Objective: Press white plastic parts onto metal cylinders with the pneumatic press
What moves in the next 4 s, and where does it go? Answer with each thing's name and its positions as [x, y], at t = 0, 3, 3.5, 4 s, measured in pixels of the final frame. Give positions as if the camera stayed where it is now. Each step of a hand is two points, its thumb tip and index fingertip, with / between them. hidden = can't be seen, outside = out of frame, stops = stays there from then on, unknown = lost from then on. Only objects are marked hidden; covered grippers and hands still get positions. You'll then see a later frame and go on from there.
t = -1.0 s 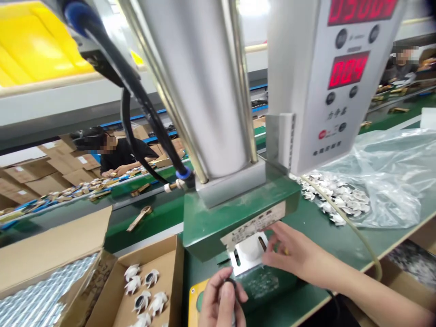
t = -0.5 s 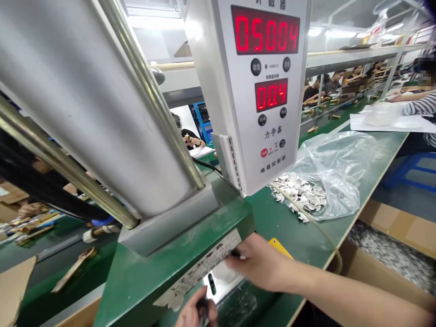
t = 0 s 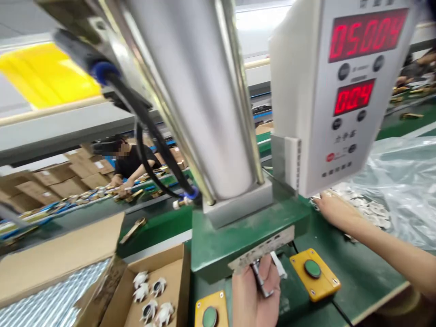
white plastic impeller part: hidden [284, 259] [241, 288] hidden
handful of metal cylinders: [263, 282] hidden hidden outside
single short metal cylinder: [255, 265] [283, 254] [235, 282] hidden
right hand: [311, 201]/[315, 203] [272, 259]/[266, 249] [233, 308]/[225, 295] outside

